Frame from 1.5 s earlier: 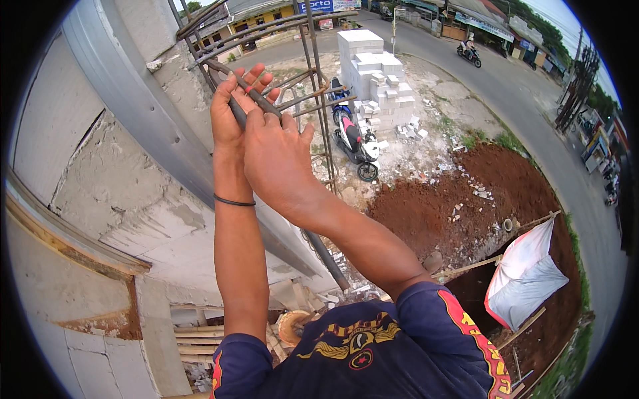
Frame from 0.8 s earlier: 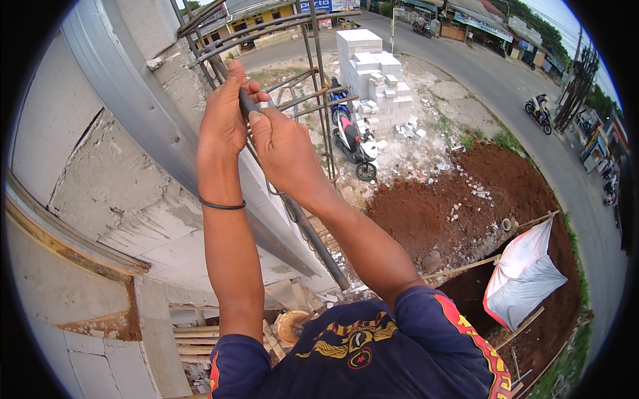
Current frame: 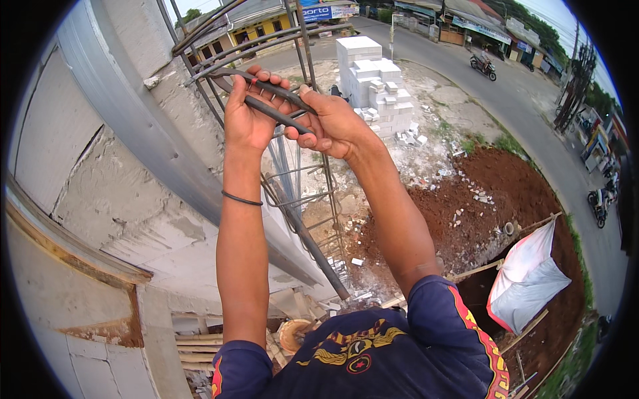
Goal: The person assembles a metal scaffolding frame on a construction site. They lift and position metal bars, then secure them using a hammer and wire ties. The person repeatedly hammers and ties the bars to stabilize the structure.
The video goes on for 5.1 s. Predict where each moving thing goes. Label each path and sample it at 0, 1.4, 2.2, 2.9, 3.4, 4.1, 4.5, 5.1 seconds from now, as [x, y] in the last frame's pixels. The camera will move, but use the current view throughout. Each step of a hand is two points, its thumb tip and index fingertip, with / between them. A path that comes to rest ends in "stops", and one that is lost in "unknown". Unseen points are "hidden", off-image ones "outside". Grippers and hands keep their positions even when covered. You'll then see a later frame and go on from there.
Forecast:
steel pincers with dark handles: [260, 95] [254, 105] [243, 100] [250, 114] [250, 113] [255, 114] [264, 131] [274, 254]
left hand: [234, 76]/[257, 71] [240, 76]/[250, 80] [216, 88]/[249, 87] [242, 91]/[254, 103] [240, 103]/[249, 103] [251, 122]/[251, 121] [261, 136]/[261, 140] [264, 259]/[265, 234]
right hand: [304, 91]/[287, 112] [302, 102]/[292, 122] [271, 130]/[282, 128] [283, 131]/[269, 147] [291, 125]/[288, 144] [302, 131]/[309, 146] [312, 136]/[323, 154] [308, 287]/[311, 278]

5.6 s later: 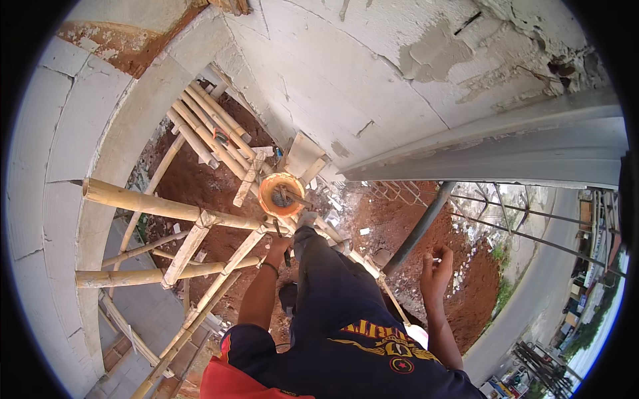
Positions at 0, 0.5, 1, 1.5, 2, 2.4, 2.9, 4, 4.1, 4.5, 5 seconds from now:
steel pincers with dark handles: [283, 242] [278, 197] [283, 196] [283, 196] [283, 196] [283, 196] [283, 196] [283, 196] [283, 196] [283, 196] hidden
dark metal pipe rebar bender: [423, 221] [423, 225] [416, 221] [431, 225] [430, 241] [427, 261] [409, 277] [399, 259] [399, 260] [402, 265] [470, 316]
left hand: [290, 238]/[288, 243] [282, 211]/[281, 217] [285, 230]/[277, 224] [258, 192]/[266, 190] outside outside outside outside outside outside [443, 311]/[473, 301]
right hand: [427, 255]/[435, 250] [426, 232]/[432, 227] [426, 230]/[430, 226] [428, 211]/[427, 214] [413, 255]/[416, 259] [402, 294]/[406, 294] [391, 306]/[396, 306] [382, 301]/[389, 299] [384, 300]/[391, 299] [387, 301]/[392, 300] [456, 327]/[465, 329]

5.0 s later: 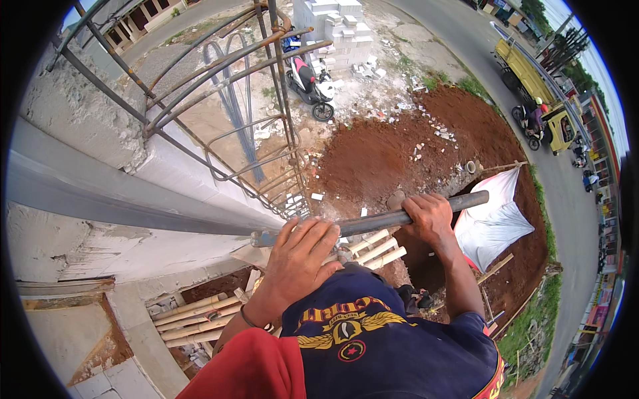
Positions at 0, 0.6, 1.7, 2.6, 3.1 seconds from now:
dark metal pipe rebar bender: [367, 223] [465, 78] outside outside outside
left hand: [332, 261]/[330, 231] [436, 106]/[426, 78] outside outside outside
right hand: [407, 219]/[412, 211] [578, 87]/[540, 29] unknown

